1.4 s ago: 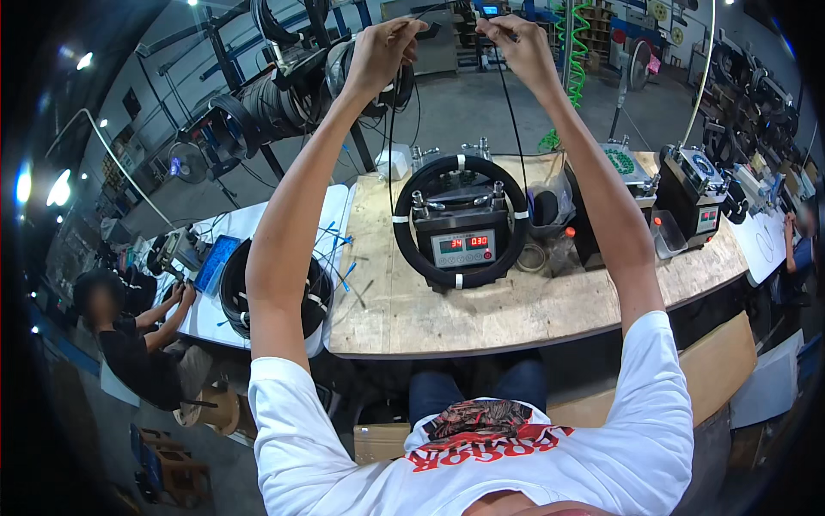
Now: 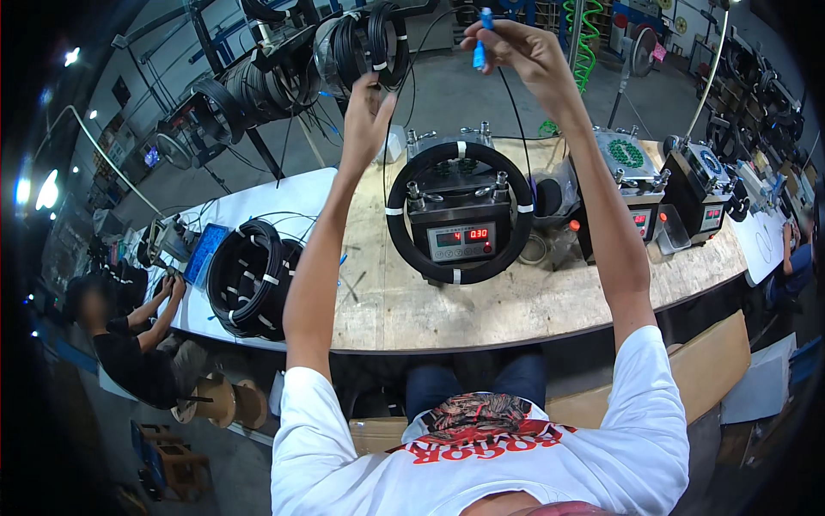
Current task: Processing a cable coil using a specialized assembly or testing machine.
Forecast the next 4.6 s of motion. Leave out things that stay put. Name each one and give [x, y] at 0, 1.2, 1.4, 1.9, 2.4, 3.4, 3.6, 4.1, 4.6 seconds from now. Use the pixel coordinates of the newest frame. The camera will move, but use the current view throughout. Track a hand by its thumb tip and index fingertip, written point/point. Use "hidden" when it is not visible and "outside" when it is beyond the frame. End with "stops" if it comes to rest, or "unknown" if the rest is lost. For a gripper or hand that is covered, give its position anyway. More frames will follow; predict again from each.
blue cable connector: [486, 18] [459, 70] [478, 59] [479, 16] [473, 89] [482, 189] [484, 198] [487, 224] [482, 233]
blue cable connector: [480, 55] [464, 95] [480, 84] [480, 44] [459, 106] [490, 189] [493, 199] [500, 225] [488, 228]
left hand: [396, 101]/[383, 81] [393, 235]/[400, 235] [392, 229]/[396, 227] [389, 110]/[371, 86] [443, 107]/[452, 85] [484, 226]/[478, 177] [483, 233]/[482, 185] [477, 233]/[492, 203] [472, 243]/[473, 226]
right hand: [484, 43]/[467, 36] [462, 77]/[449, 72] [477, 68]/[464, 60] [475, 32]/[460, 28] [472, 99]/[462, 85] [484, 202]/[478, 202] [485, 210]/[478, 209] [489, 232]/[482, 222] [499, 237]/[498, 230]

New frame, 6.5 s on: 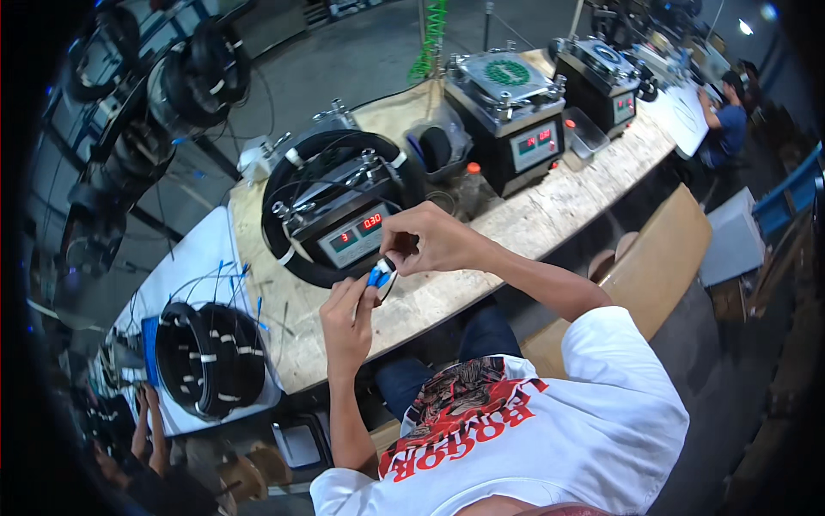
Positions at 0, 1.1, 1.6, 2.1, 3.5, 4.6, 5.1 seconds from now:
blue cable connector: [374, 276] [324, 269] [364, 236] [340, 212] [289, 145] [293, 139] [304, 141]
blue cable connector: [383, 279] [337, 268] [370, 231] [349, 205] [321, 123] [324, 130] [326, 131]
left hand: [374, 291]/[374, 278] [333, 271]/[342, 275] [350, 235]/[349, 225] [334, 219]/[335, 185] [286, 129]/[291, 123] [292, 136]/[292, 133] [303, 139]/[301, 140]
right hand: [400, 263]/[398, 251] [595, 131]/[591, 121] [390, 196]/[368, 197] [343, 164]/[329, 165] [322, 122]/[320, 117] [323, 142]/[330, 133] [325, 141]/[328, 134]

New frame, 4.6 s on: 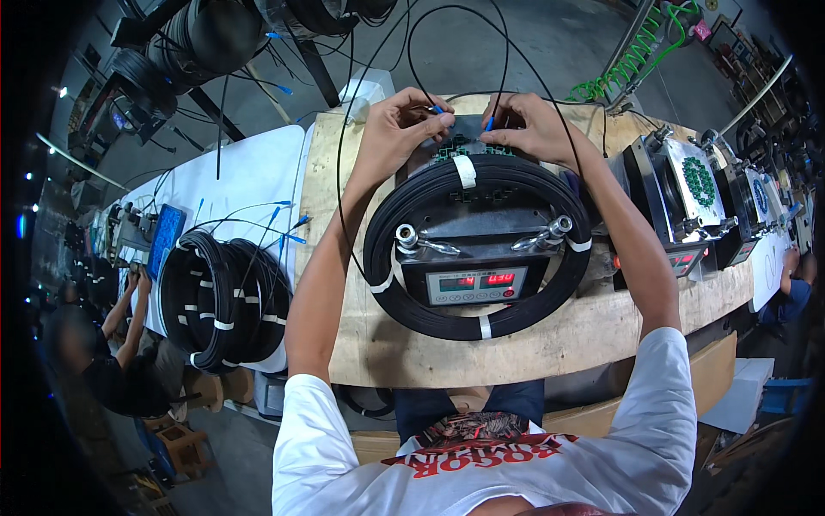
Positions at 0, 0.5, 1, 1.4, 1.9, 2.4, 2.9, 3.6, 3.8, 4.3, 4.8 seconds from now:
blue cable connector: [440, 112] [452, 123] [458, 125] [461, 130] stops
left hand: [447, 115]/[446, 109] [460, 126]/[454, 124] [465, 128]/[455, 127] [467, 137]/[454, 132] [468, 137]/[453, 131] [470, 134]/[473, 120] [470, 132]/[474, 118] [452, 120]/[457, 118] [407, 90]/[415, 81] [422, 85]/[422, 98] [376, 89]/[391, 96]
right hand: [483, 143]/[494, 133] [486, 142]/[491, 133] [487, 142]/[495, 133] [489, 139]/[497, 132] [496, 137]/[496, 127] [490, 102]/[513, 110] [532, 87]/[525, 82] [530, 94]/[520, 84] [566, 101]/[566, 86] [576, 213]/[573, 195] [559, 236]/[567, 214]

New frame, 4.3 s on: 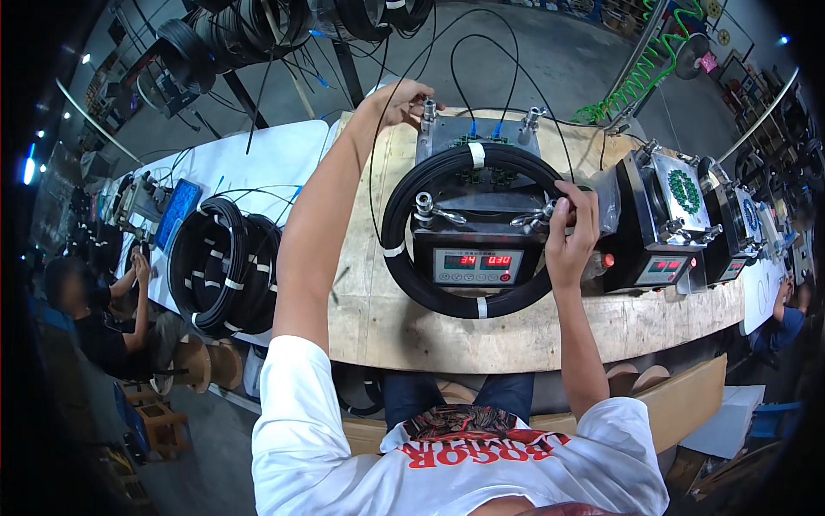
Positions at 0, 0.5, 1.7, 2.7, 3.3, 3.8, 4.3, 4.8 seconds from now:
left hand: [452, 92]/[451, 104] [413, 90]/[425, 99] [411, 102]/[418, 98] [469, 234]/[445, 233] [413, 214]/[402, 209] [412, 213]/[406, 212] [401, 211]/[394, 207] [403, 206]/[399, 201]
right hand: [572, 203]/[571, 187] [558, 223]/[565, 203] [559, 224]/[567, 201] [558, 228]/[564, 206] [558, 229]/[566, 206] [536, 232]/[538, 209] [563, 225]/[573, 226] [566, 215]/[578, 210]

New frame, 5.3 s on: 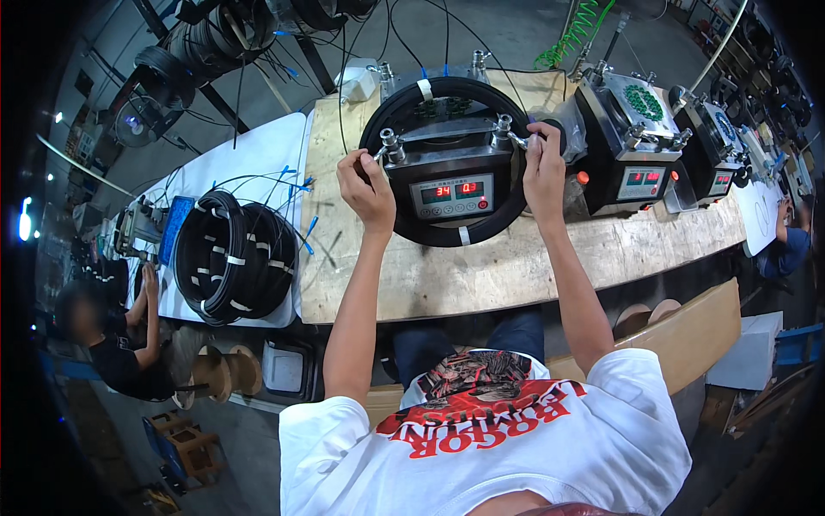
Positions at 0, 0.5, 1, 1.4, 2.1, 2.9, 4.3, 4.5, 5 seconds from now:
left hand: [366, 156]/[363, 154] [367, 157]/[365, 155] [367, 153]/[367, 150] [369, 152]/[368, 150] [337, 181]/[337, 174] [357, 157]/[375, 172] [383, 94]/[374, 79] [405, 86]/[394, 73] [395, 85]/[385, 68]
right hand: [533, 139]/[535, 128] [525, 139]/[530, 144] [481, 202]/[482, 165] [478, 205]/[473, 159] [528, 164]/[530, 145] [541, 130]/[524, 140] [473, 69]/[481, 53] stops

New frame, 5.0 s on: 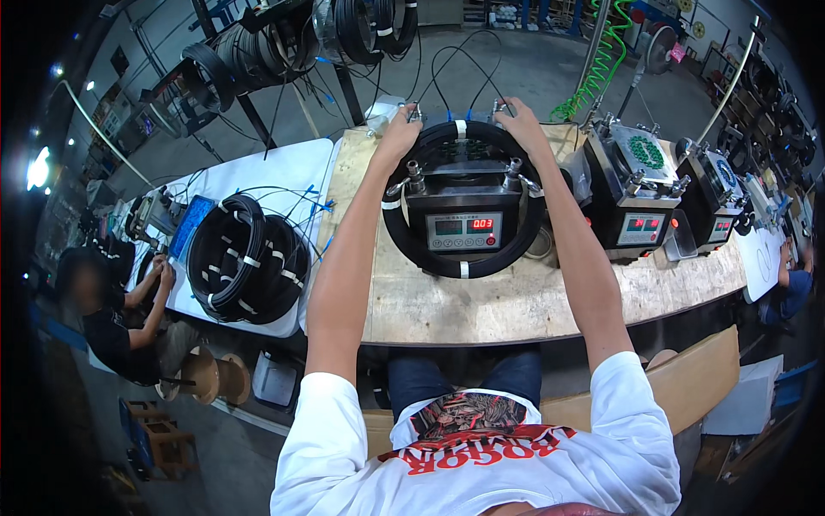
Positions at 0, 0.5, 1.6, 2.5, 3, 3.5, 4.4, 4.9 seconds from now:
left hand: [419, 124]/[411, 107] [412, 127]/[407, 101] [416, 120]/[413, 103] [420, 107]/[415, 99] [382, 91]/[404, 106] [374, 95]/[413, 115] [378, 95]/[413, 118] [383, 95]/[416, 121]
right hand: [495, 115]/[500, 102] [493, 117]/[499, 102] [489, 116]/[499, 96] [499, 98]/[504, 94] [528, 88]/[516, 93] [526, 88]/[511, 95] [527, 91]/[507, 103] [517, 92]/[503, 110]

